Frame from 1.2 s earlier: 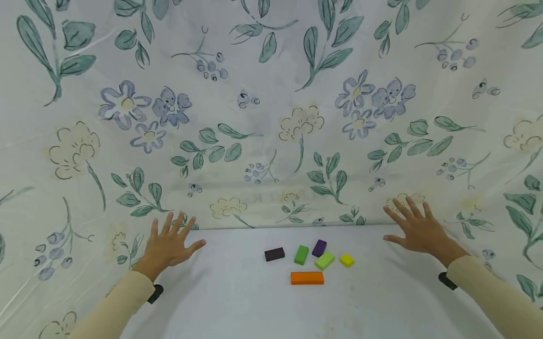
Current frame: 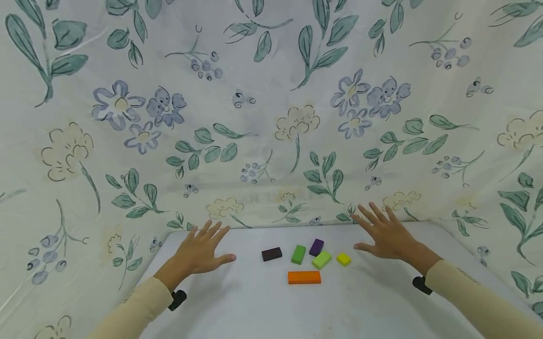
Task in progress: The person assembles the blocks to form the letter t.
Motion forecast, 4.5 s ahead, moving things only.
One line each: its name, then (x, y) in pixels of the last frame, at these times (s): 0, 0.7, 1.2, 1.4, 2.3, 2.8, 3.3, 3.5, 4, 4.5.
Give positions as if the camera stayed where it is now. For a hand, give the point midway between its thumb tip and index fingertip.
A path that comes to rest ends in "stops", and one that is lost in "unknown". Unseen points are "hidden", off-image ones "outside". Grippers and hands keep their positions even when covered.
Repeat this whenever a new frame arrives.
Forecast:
left hand: (226, 242) (245, 245) (255, 249) (260, 250) (274, 256) (283, 262) (293, 269) (295, 272) (298, 279) (309, 281)
right hand: (348, 232) (335, 238) (329, 240) (325, 241) (318, 243) (318, 245) stops

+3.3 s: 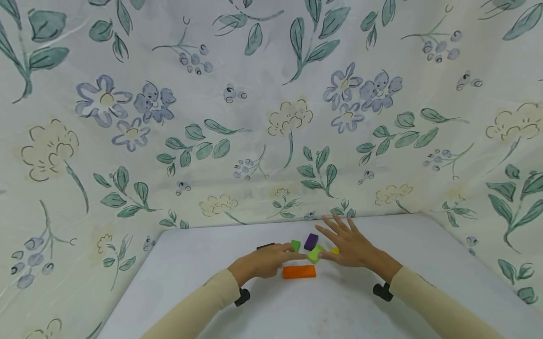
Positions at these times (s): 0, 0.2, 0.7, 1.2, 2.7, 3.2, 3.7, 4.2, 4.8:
long orange block: (300, 272) (300, 272) (300, 272) (301, 272) (284, 275) (288, 288) (295, 303) stops
left hand: (287, 265) (290, 268) (293, 275) (304, 276) (288, 276) (290, 288) (298, 301) (293, 314) (291, 316)

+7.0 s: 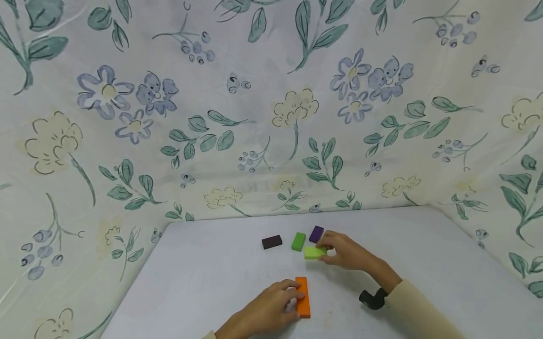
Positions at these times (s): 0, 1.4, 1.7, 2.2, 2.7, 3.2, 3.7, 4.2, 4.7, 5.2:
light lime green block: (316, 253) (313, 272) stops
left hand: (298, 309) (297, 308) (297, 310) (298, 310) (298, 309) (297, 308) (299, 309) (296, 309) (297, 307) (295, 297)
right hand: (312, 256) (309, 276) stops

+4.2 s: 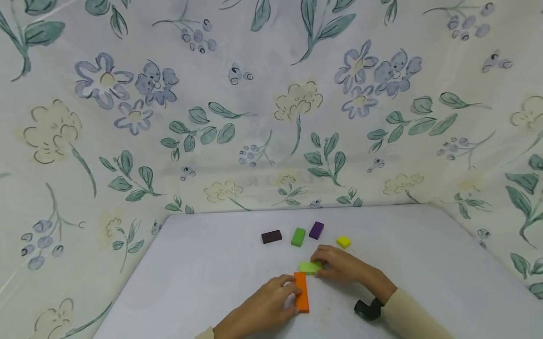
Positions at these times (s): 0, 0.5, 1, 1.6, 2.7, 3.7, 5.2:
dark brown block: (271, 236) (271, 236) (271, 236) (271, 236) (271, 236) (272, 236) (277, 251)
left hand: (295, 304) (296, 303) (294, 293) (269, 253) (260, 235) (261, 239) (265, 254)

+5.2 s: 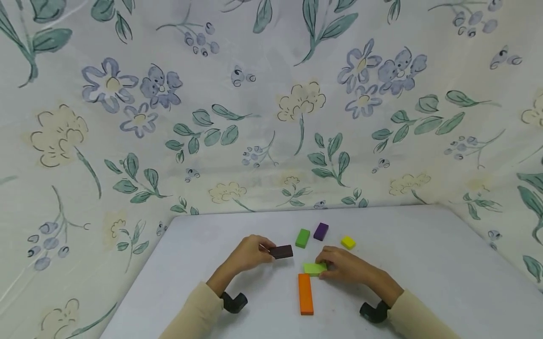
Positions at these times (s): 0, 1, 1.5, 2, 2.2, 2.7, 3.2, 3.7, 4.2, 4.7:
dark brown block: (281, 252) (286, 260) (290, 265) (292, 268) stops
left hand: (269, 255) (274, 264) (278, 267) (280, 270) stops

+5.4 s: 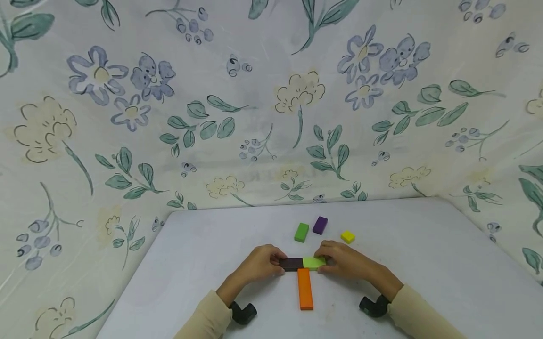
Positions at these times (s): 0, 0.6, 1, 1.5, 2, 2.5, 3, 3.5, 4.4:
left hand: (280, 268) (280, 267) (280, 268) (279, 268) (279, 268) (280, 268) (281, 267) (280, 246) (288, 225)

